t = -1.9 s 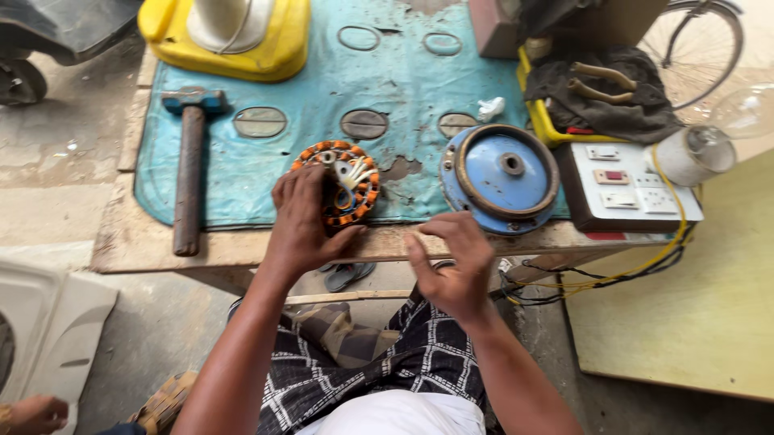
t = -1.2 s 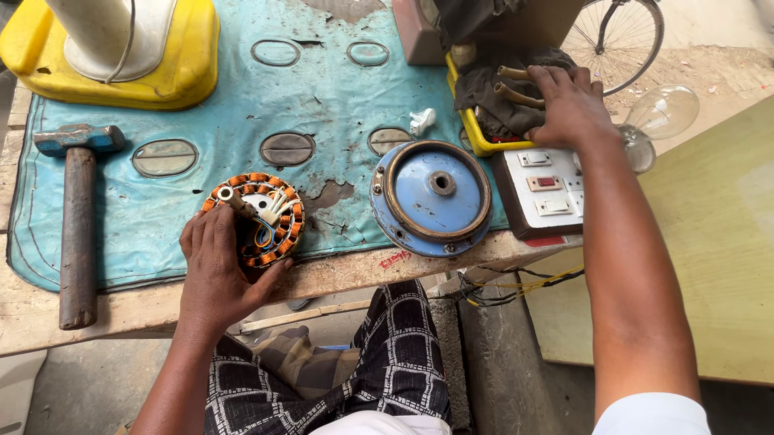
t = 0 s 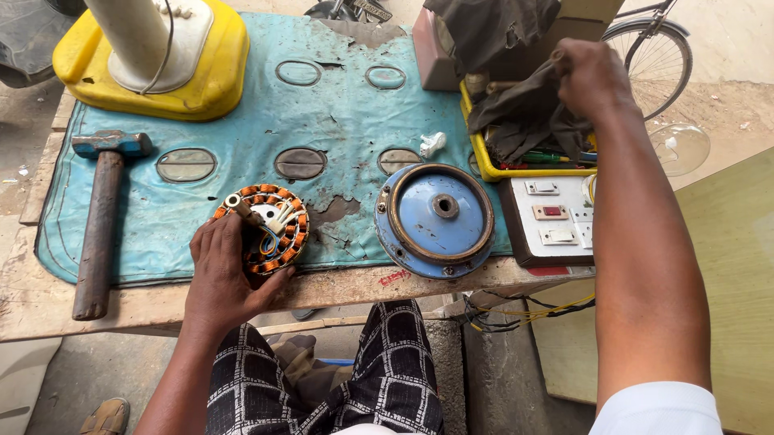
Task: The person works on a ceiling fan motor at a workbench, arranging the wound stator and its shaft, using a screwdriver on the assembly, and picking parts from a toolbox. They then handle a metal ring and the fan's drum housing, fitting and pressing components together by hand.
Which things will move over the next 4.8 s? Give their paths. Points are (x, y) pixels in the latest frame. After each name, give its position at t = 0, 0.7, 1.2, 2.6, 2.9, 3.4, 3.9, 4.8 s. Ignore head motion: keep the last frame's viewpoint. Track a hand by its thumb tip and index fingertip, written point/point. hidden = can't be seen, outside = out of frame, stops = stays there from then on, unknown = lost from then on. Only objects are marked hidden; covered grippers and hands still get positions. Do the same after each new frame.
copper-wound stator with shaft: (261, 228) (272, 244) (259, 243) (224, 274) (206, 278) (197, 274) (195, 271) (172, 282)
black and orange screwdriver: hidden hidden hidden (333, 304) (241, 306) (220, 300) (243, 296) (252, 273)
dark grey rag: (532, 109) (544, 133) (528, 132) (507, 141) stops
left hand: (287, 272)/(241, 213) (298, 284)/(252, 227) (288, 284)/(241, 225) (240, 315)/(202, 243) (226, 321)/(185, 247) (217, 315)/(176, 243) (219, 317)/(176, 244) (203, 330)/(154, 256)
right hand: (566, 74)/(558, 68) (564, 109)/(564, 91) (551, 110)/(550, 108) (324, 321)/(322, 285) (257, 329)/(253, 308) (241, 319)/(226, 302) (259, 321)/(256, 306) (194, 289)/(206, 280)

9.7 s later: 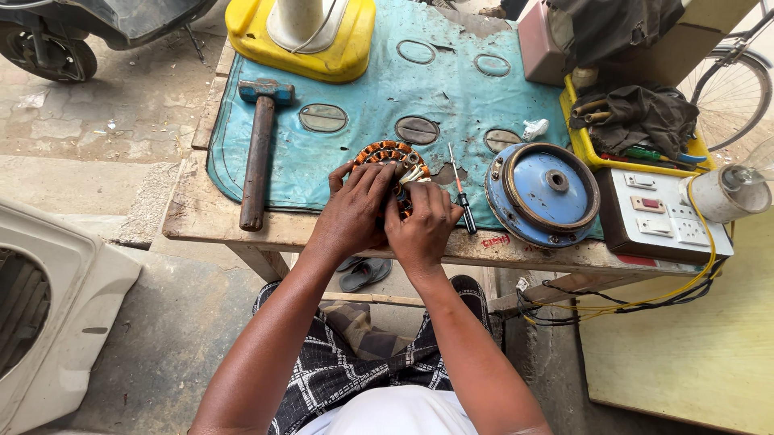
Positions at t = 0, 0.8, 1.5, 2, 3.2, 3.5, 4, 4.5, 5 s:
copper-wound stator with shaft: (389, 181) (394, 183) (405, 191) (402, 197) (397, 187) (400, 185) (406, 186) (410, 180) (410, 178)
left hand: (393, 226)/(393, 162) (394, 233)/(394, 168) (415, 173)/(423, 159) (409, 162)/(407, 158) (390, 135)/(382, 129) (393, 133)/(384, 124) (392, 121)/(385, 115) (392, 117)/(387, 108) (391, 108)/(386, 103)
right hand: (392, 192)/(406, 185) (405, 189)/(407, 185) (405, 196)/(413, 187) (407, 204)/(422, 190) (403, 190)/(408, 180) (408, 181)/(409, 174) (414, 182)/(414, 177) (420, 178)/(421, 171) (420, 179)/(422, 169)

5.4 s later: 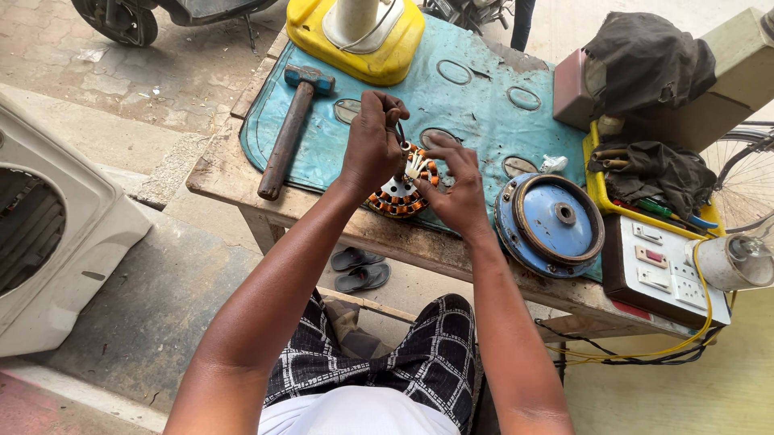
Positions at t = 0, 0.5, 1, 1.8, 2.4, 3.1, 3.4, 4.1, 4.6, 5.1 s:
copper-wound stator with shaft: (402, 181) (398, 182) (402, 186) (424, 220) (475, 219) (457, 195) (436, 181) (438, 123) (447, 162) (447, 162)
left hand: (394, 112)/(389, 109) (416, 138)/(404, 140) (408, 129)/(397, 133) (437, 215)/(421, 195) (468, 243)/(458, 190) (459, 224)/(434, 159) (446, 222)/(417, 147) (447, 170)/(417, 98) (465, 197)/(442, 156) (413, 322)/(396, 293)
right hand: (413, 183)/(424, 153) (400, 183)/(424, 152) (404, 184)/(430, 167) (517, 315)/(525, 311) (558, 408)/(559, 403) (509, 331)/(512, 328) (492, 314)/(495, 310) (495, 205)/(503, 201) (523, 310)/(528, 307) (589, 286)/(598, 283)

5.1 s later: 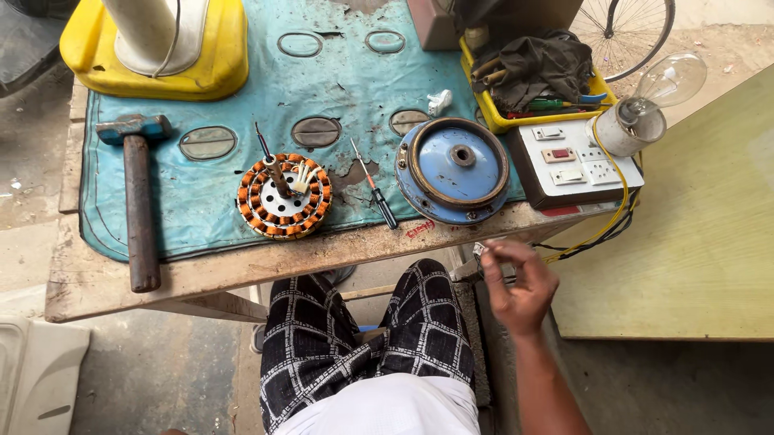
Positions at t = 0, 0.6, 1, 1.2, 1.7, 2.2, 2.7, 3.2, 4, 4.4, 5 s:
copper-wound stator with shaft: (284, 197) (284, 197) (288, 177) (294, 174) (306, 121) (328, 76) (320, 79) stops
blue fan drum housing: (452, 170) (455, 165) (440, 150) (431, 133) (423, 108) stops
metal rotor ring: (458, 163) (460, 156) (445, 140) (436, 123) (426, 98) (428, 95) (415, 143) (274, 170) (273, 172) (272, 173) (266, 178)
black and orange screwdriver: (373, 185) (373, 185) (373, 185) (373, 185) (373, 185) (373, 185) (373, 185) (374, 174) (389, 152) stops
dark grey rag: (539, 73) (539, 73) (539, 73) (539, 73) (539, 73) (539, 73) (539, 73) (539, 73) (519, 49) (519, 36) outside
tan-handled pliers: (490, 73) (490, 73) (490, 73) (490, 73) (490, 73) (490, 73) (490, 73) (490, 73) (490, 73) (520, 36) (502, 31)
left hand: (335, 377)/(309, 348) (331, 370)/(306, 337) (334, 215)/(256, 142) (330, 198)/(268, 129) (336, 127)/(294, 89) (361, 78)/(321, 38) (305, 59)/(312, 68) (206, 141)/(219, 155) (264, 138)/(240, 126) (270, 132)/(246, 120) (274, 142)/(251, 134)
right hand: (489, 256)/(496, 249) (438, 215)/(470, 168) (429, 195)/(459, 149) (414, 175)/(445, 135) (416, 131)/(447, 107) (430, 114)/(457, 97) (421, 195)/(447, 159) (377, 187)/(375, 167) (529, 46)/(511, 3) (545, 11)/outside outside

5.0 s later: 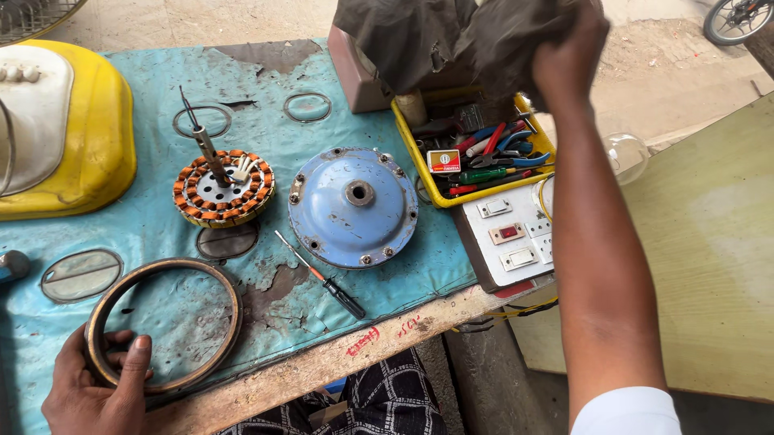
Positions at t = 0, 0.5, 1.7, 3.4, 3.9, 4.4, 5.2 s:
dark grey rag: (514, 46) (455, 107) (476, 94) stops
small matchbox: (444, 161) (444, 161) (456, 135) stops
green-handled screwdriver: (481, 175) (481, 175) hidden (476, 159) (524, 99) (518, 93) (445, 180)
right hand: (556, 39)/outside (477, 103)/(456, 75) (459, 153)/(461, 137) (466, 153)/(461, 128) (503, 89)/(512, 79) (500, 85)/(497, 69) (441, 175)/(441, 149)

